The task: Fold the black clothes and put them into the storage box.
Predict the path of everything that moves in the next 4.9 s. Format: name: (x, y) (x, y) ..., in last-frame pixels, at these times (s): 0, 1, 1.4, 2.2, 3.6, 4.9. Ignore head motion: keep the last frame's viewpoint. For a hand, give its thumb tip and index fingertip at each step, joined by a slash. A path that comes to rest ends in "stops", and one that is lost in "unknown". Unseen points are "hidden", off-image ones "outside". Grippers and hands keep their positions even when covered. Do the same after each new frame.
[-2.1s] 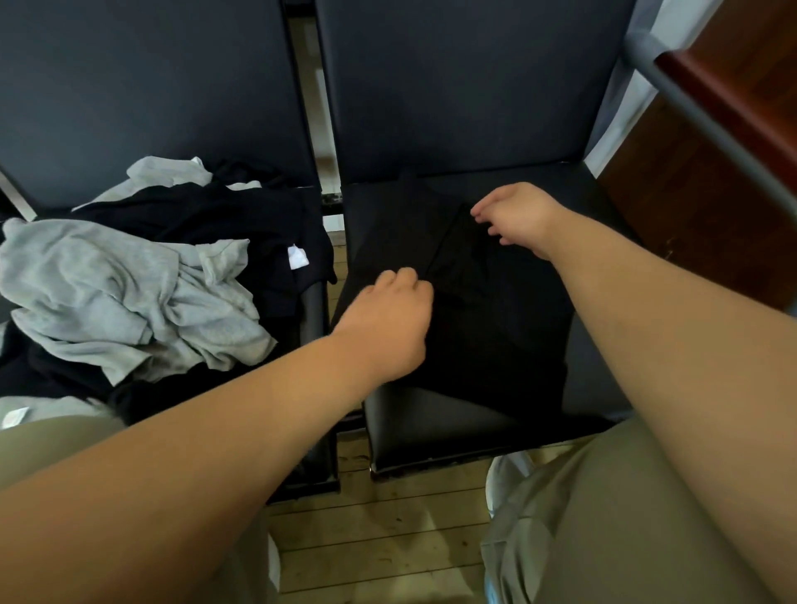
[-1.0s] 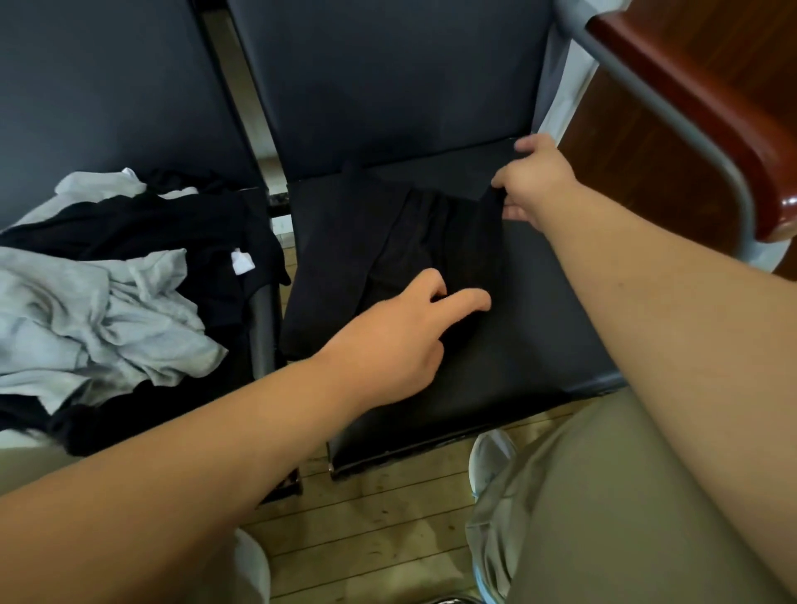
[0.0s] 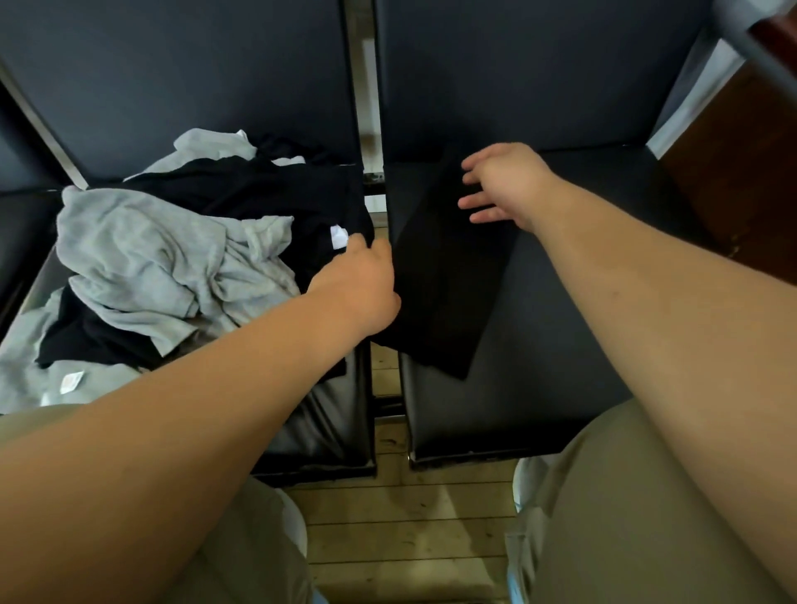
black garment: (446, 271) (493, 267) (496, 259) (507, 325) (497, 281) outside
left hand: (388, 295)/(376, 264) (475, 369)/(482, 340) (487, 273)/(474, 265) (470, 362)/(475, 349) (462, 253)/(459, 222) outside
right hand: (478, 174)/(462, 168) (569, 320)/(533, 325) (516, 340)/(516, 285) (540, 351)/(534, 351) (553, 252)/(558, 241) outside

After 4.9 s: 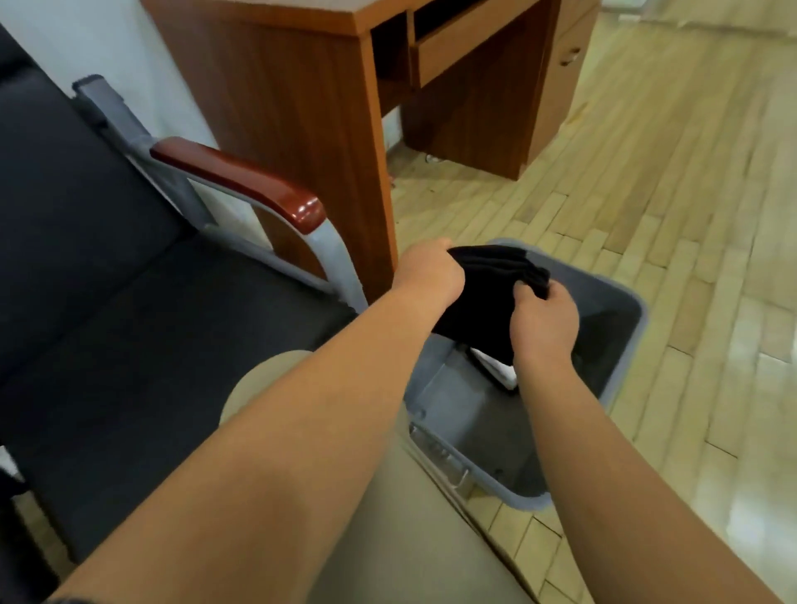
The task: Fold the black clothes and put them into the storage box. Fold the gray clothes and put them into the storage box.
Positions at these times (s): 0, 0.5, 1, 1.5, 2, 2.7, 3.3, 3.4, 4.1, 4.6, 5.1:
black garment: (488, 296) (507, 318) (500, 328) (500, 328) hidden hidden hidden hidden hidden hidden hidden
left hand: (444, 270)/(458, 254) (467, 291)/(484, 288) (458, 290)/(461, 283) (373, 255)/(380, 260) (39, 379)/(66, 364) outside outside outside outside outside outside
right hand: (527, 281)/(525, 276) (539, 317)/(539, 326) (534, 322)/(537, 317) (403, 248)/(399, 261) (34, 316)/(55, 334) outside outside outside outside outside outside

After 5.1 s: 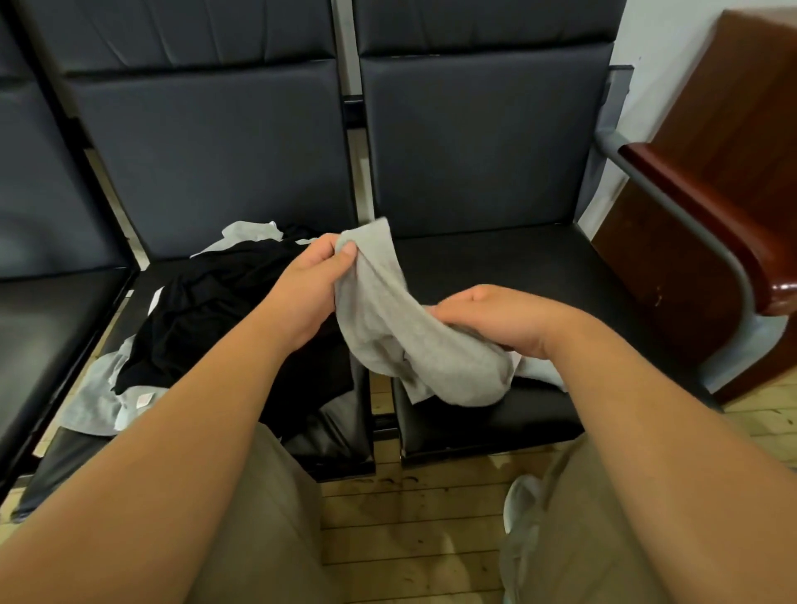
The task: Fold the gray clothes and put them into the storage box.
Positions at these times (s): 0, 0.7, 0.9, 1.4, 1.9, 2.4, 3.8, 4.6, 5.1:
gray tank top: (417, 339) (474, 352) (487, 328) (498, 434) (507, 381) (533, 410) (584, 407) (532, 323) (507, 339)
left hand: (357, 248)/(368, 257) (418, 392)/(423, 362) (402, 334)/(396, 342) (455, 387)/(459, 395) (427, 385)/(435, 377) (483, 396)/(492, 384) (397, 293)/(400, 313) (405, 238)/(407, 239) (408, 250)/(397, 249)
right hand: (419, 310)/(425, 339) (468, 264)/(464, 271) (558, 233)/(551, 242) (520, 352)/(520, 357) (562, 281)/(564, 281) (605, 280)/(603, 275) (731, 282)/(741, 297) (641, 195)/(625, 215) (566, 232)/(572, 217)

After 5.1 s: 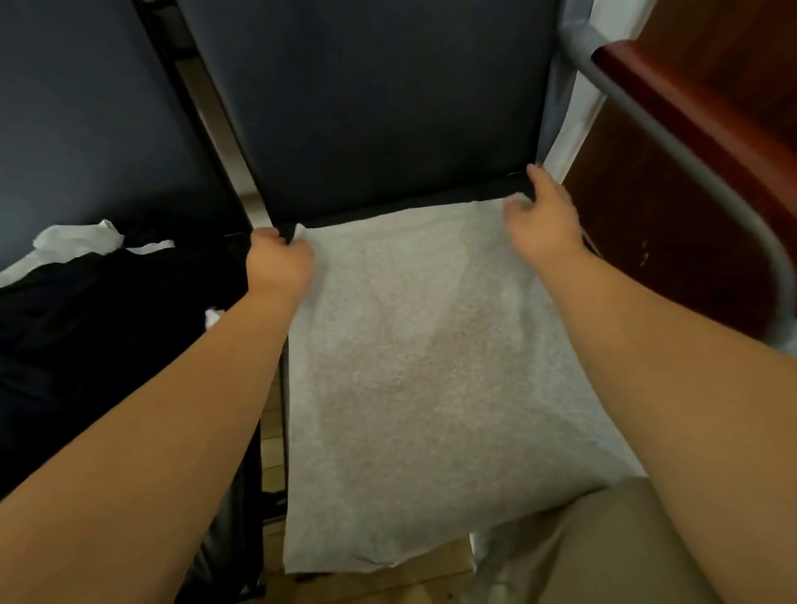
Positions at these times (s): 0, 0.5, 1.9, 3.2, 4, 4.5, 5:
gray tank top: (436, 380) (443, 378) (443, 378) (452, 402) (453, 357) (431, 315) (427, 320)
left hand: (302, 246)/(290, 242) (361, 283)/(337, 252) (373, 439)/(364, 392) outside (391, 417)/(385, 404) (361, 283)/(369, 280) (343, 270)/(355, 274)
right hand: (520, 197)/(528, 171) (476, 254)/(498, 228) (534, 345)/(517, 346) (583, 598)/(599, 562) (584, 359)/(610, 348) (500, 245)/(503, 245) (487, 232)/(473, 232)

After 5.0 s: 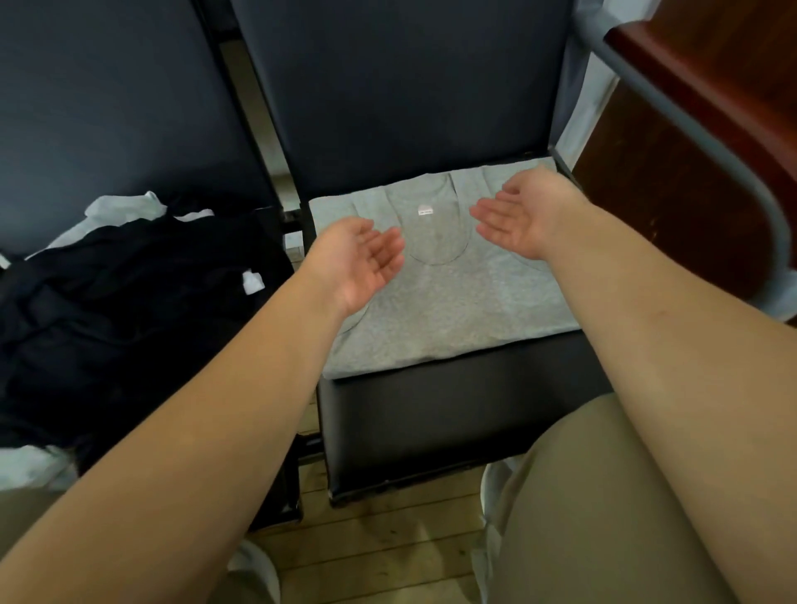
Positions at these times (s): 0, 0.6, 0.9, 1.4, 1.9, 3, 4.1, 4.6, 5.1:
gray tank top: (448, 280) (456, 276) (456, 276) (441, 277) (423, 270) (432, 280) (453, 289) (472, 297) (433, 298)
left hand: (374, 231)/(382, 238) (367, 331)/(349, 330) (353, 324)/(344, 328) (320, 329)/(308, 312) (346, 365)/(321, 373) (329, 410)/(314, 416) (466, 377)/(457, 384) (467, 380)/(445, 319) (346, 339)/(352, 289)
right hand: (505, 198)/(491, 201) (574, 264)/(568, 254) (579, 274)/(576, 268) (543, 264)/(562, 235) (432, 339)/(452, 326) (311, 276)/(310, 244) (442, 200)/(412, 197) (437, 200)/(431, 197) (427, 234)/(430, 231)

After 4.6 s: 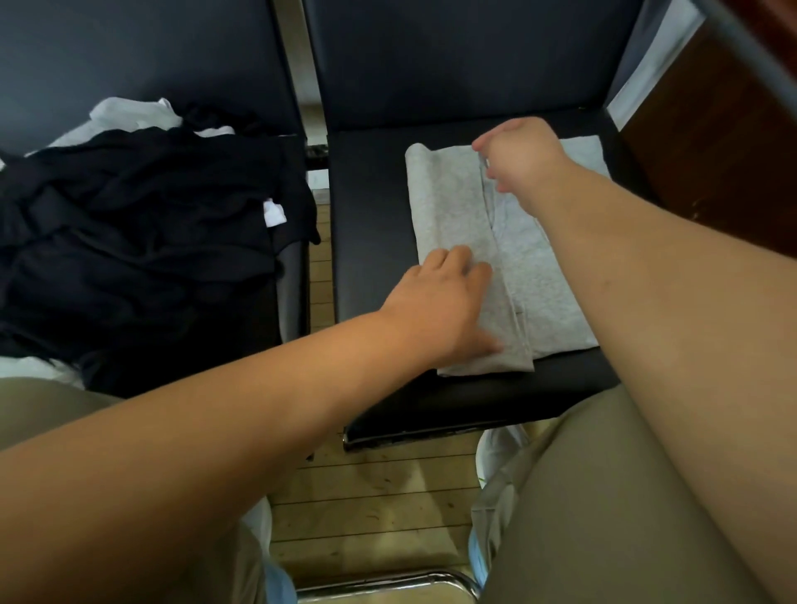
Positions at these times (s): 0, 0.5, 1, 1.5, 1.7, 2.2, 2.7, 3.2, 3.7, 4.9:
gray tank top: (511, 255) (467, 253) (456, 241) (458, 231) (452, 213) (428, 223) (403, 229) (409, 232) (442, 223) (432, 231)
left hand: (498, 340)/(479, 275) (373, 284)/(382, 233) (544, 402)/(546, 344) (512, 346)/(547, 332) (503, 302)/(540, 288) (364, 245)/(384, 246) (320, 247)/(325, 248) (346, 281)/(338, 258) (383, 214)/(408, 216) (420, 165)/(427, 177)
right hand: (486, 145)/(477, 142) (469, 182)/(471, 180) (588, 186)/(591, 201) (581, 207)/(586, 209) (561, 177)/(577, 141) (509, 141)/(544, 76) (462, 160)/(469, 68) (472, 186)/(443, 183) (407, 186)/(425, 217) (455, 195)/(461, 161)

